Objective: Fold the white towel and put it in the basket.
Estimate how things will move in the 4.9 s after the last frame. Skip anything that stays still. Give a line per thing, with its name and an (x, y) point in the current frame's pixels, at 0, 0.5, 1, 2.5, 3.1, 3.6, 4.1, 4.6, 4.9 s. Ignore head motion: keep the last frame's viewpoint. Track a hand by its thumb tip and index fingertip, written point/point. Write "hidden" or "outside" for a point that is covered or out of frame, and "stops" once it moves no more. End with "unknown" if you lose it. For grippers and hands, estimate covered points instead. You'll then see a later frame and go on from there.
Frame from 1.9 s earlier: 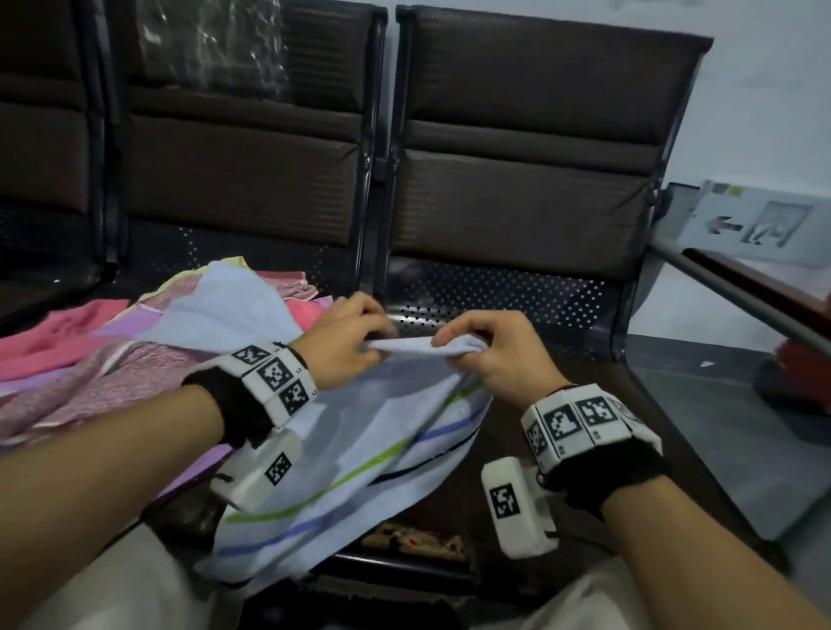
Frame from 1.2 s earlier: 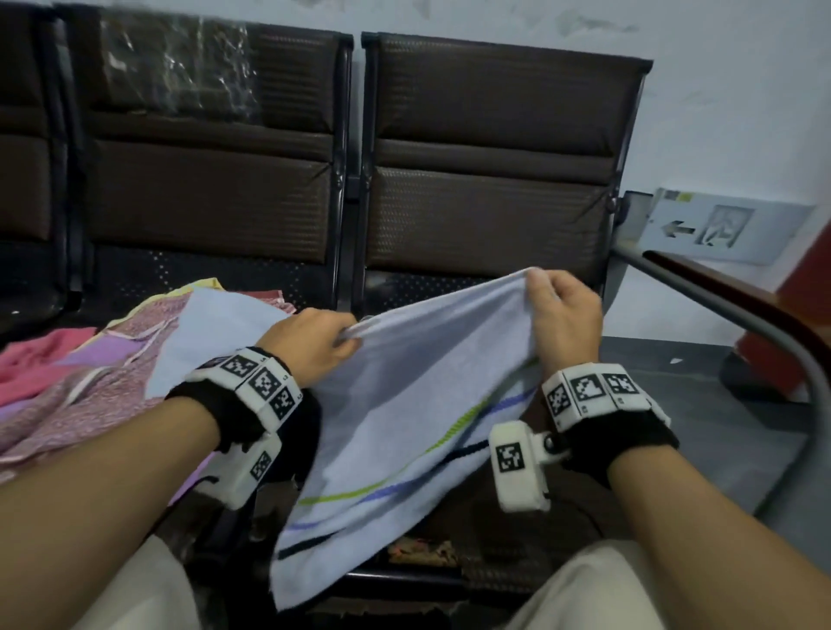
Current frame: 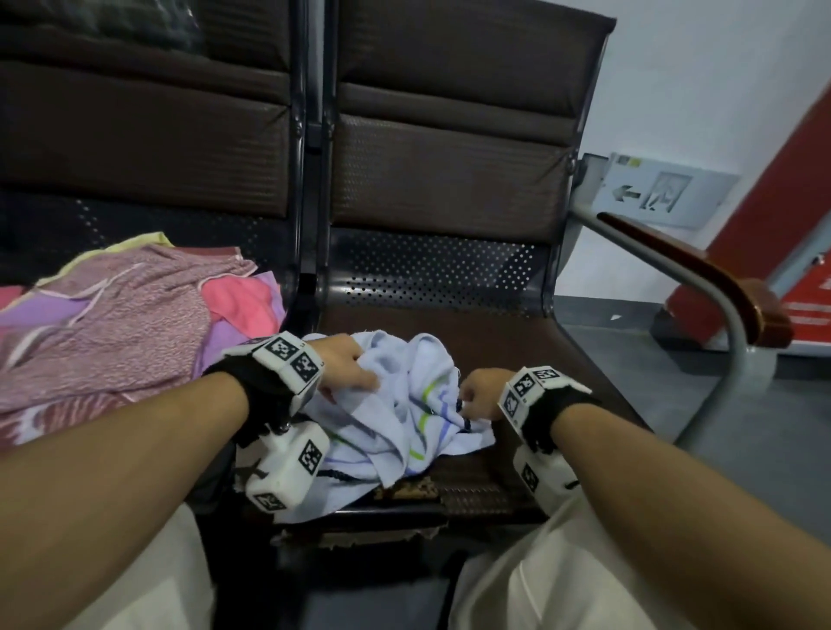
white towel with colored stripes: (390, 409) (374, 378) (394, 349) (358, 389) (326, 378) (345, 376) (348, 367) (382, 299) (416, 337)
left hand: (380, 382)/(362, 384) (391, 271)/(397, 278) (366, 333)/(346, 350) (354, 282)/(364, 286) (228, 258)/(230, 284) (236, 264)/(231, 282) (218, 261)/(227, 269) (187, 137)/(204, 148) (194, 106)/(204, 124)
right hand: (462, 413)/(475, 412) (398, 291)/(382, 267) (452, 248)/(438, 238) (355, 287)/(372, 302) (426, 395)/(452, 381) (476, 365)/(496, 369) (485, 378)/(483, 361) (562, 196)/(560, 217) (571, 175)/(579, 217)

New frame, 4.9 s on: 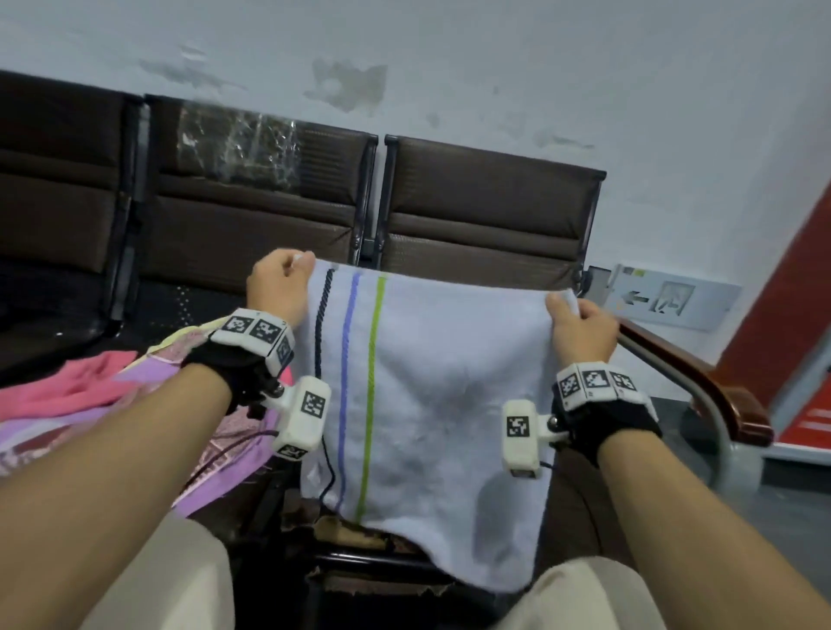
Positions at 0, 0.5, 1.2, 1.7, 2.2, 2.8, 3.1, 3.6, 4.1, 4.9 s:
white towel with colored stripes: (435, 409) (411, 462) (403, 474) (402, 479) (403, 466) (415, 468) (421, 412) (429, 302) (418, 498) (410, 478)
left hand: (305, 251)/(307, 259) (376, 325)/(375, 341) (396, 355)/(403, 362) (397, 360)/(403, 374) (356, 333)/(361, 363) (419, 361)/(400, 359) (391, 309)/(380, 320) (389, 244)/(396, 252) (378, 458)/(384, 461) (372, 447)/(374, 409)
right hand: (552, 297)/(558, 327) (459, 354)/(449, 351) (397, 370)/(404, 375) (396, 365)/(402, 374) (424, 394)/(434, 372) (460, 363)/(459, 373) (462, 301)/(457, 308) (480, 264)/(474, 267) (457, 481)/(468, 478) (439, 464)/(446, 441)

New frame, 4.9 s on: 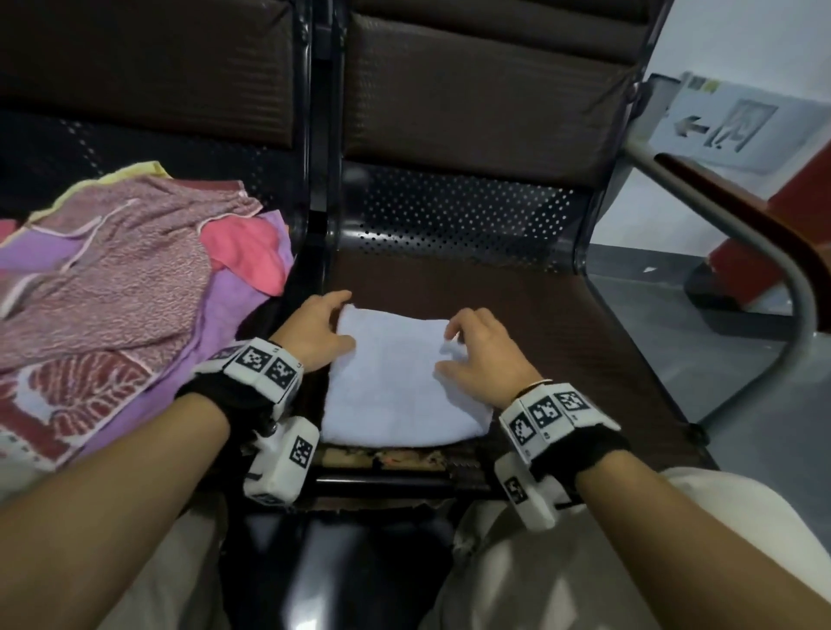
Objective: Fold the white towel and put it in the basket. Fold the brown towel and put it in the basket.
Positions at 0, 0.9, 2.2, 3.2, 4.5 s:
white towel with colored stripes: (400, 379) (407, 371) (586, 279) outside hidden
left hand: (350, 344)/(350, 294) (362, 354)/(360, 363) (564, 340)/(571, 276) outside (249, 244)/(265, 244)
right hand: (437, 365)/(445, 337) (456, 376)/(454, 346) (685, 263)/(687, 186) outside (361, 239)/(350, 245)

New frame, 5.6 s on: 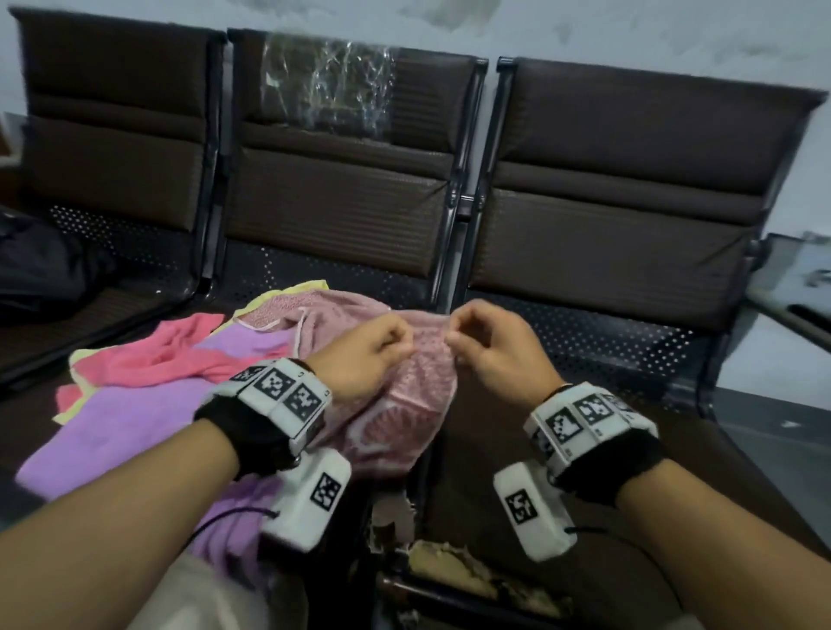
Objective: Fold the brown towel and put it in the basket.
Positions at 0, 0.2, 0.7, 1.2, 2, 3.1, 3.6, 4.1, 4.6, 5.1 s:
reddish-brown patterned towel: (390, 396) (462, 426) (496, 439) (570, 463) (550, 450) (522, 471) (506, 452) (485, 464) (511, 441) (510, 423)
left hand: (412, 347)/(411, 353) (491, 360)/(489, 360) (482, 377)/(477, 380) (590, 412)/(575, 395) (552, 357)/(573, 348) (525, 397)/(535, 392) (514, 360)/(510, 357) (495, 380)/(503, 374) (517, 361)/(484, 369) (474, 301)/(482, 308)
right hand: (445, 336)/(448, 337) (525, 336)/(532, 338) (550, 381)/(557, 374) (632, 381)/(638, 382) (571, 421)/(579, 434) (586, 489)/(591, 458) (560, 412)/(587, 413) (524, 393)/(530, 411) (588, 365)/(601, 361) (576, 412)/(566, 395)

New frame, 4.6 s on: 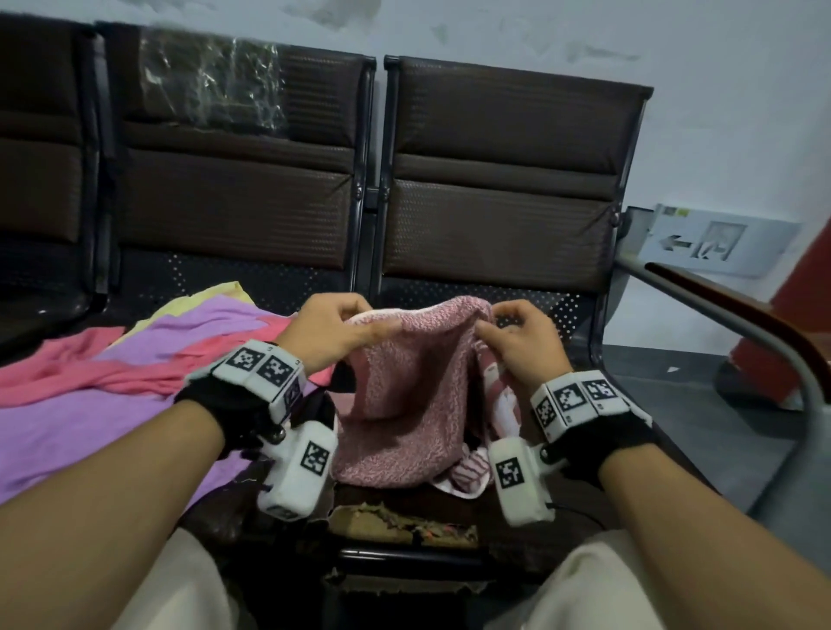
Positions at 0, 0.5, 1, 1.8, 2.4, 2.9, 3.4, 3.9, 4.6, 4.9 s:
reddish-brown patterned towel: (409, 396) (408, 382) (406, 419) (411, 406) (378, 414) (401, 423) (442, 344) (459, 361) (421, 430) (414, 440)
left hand: (401, 321)/(374, 333) (362, 273)/(371, 279) (396, 313)/(403, 328) (378, 296)/(389, 315) (243, 274)/(252, 292) (283, 288)/(299, 301) (312, 193)/(330, 209) (268, 202)/(287, 213) (384, 300)/(390, 306) (390, 312)/(396, 310)
right hand: (472, 322)/(482, 317) (465, 364)/(454, 350) (425, 322)/(427, 326) (437, 356)/(447, 368) (463, 377)/(496, 391) (521, 402)/(529, 405) (574, 233)/(577, 244) (617, 236)/(618, 248) (471, 319)/(458, 312) (439, 347)/(446, 360)

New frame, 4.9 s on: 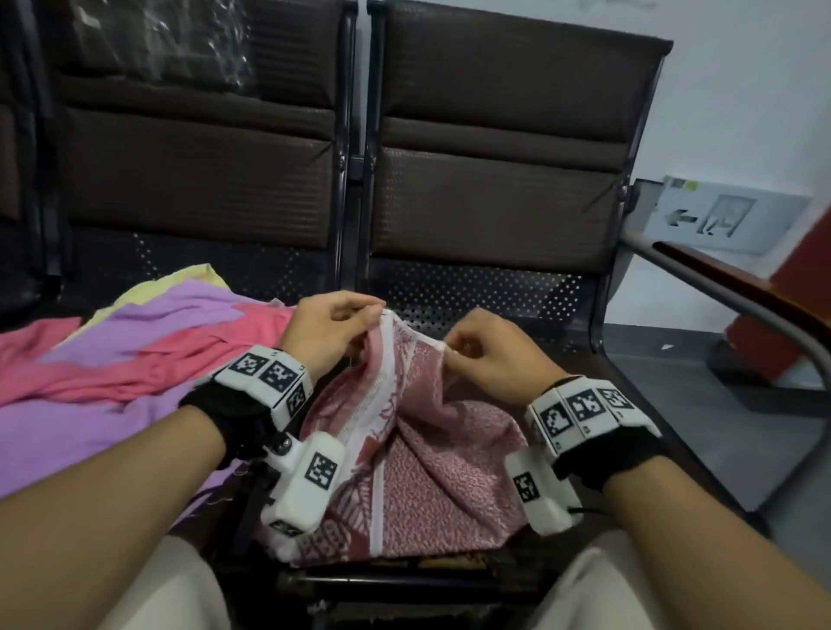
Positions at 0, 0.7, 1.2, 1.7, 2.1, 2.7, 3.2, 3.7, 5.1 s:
reddish-brown patterned towel: (409, 455) (413, 463) (413, 459) (413, 463) (445, 362) (440, 272) (471, 469) (464, 481) (453, 439)
left hand: (379, 308)/(387, 305) (402, 329)/(413, 327) (364, 352)/(379, 354) (351, 332)/(367, 330) (335, 178)/(352, 171) (351, 105)/(370, 101) (395, 398)/(413, 383) (413, 451)/(405, 395) (400, 422)/(408, 410)
right hand: (437, 349)/(444, 363) (400, 335)/(413, 343) (462, 380)/(465, 356) (452, 381)/(462, 373) (500, 193)/(522, 181) (530, 121)/(521, 116) (544, 423)/(542, 422) (518, 412)/(519, 415) (495, 436)/(502, 414)

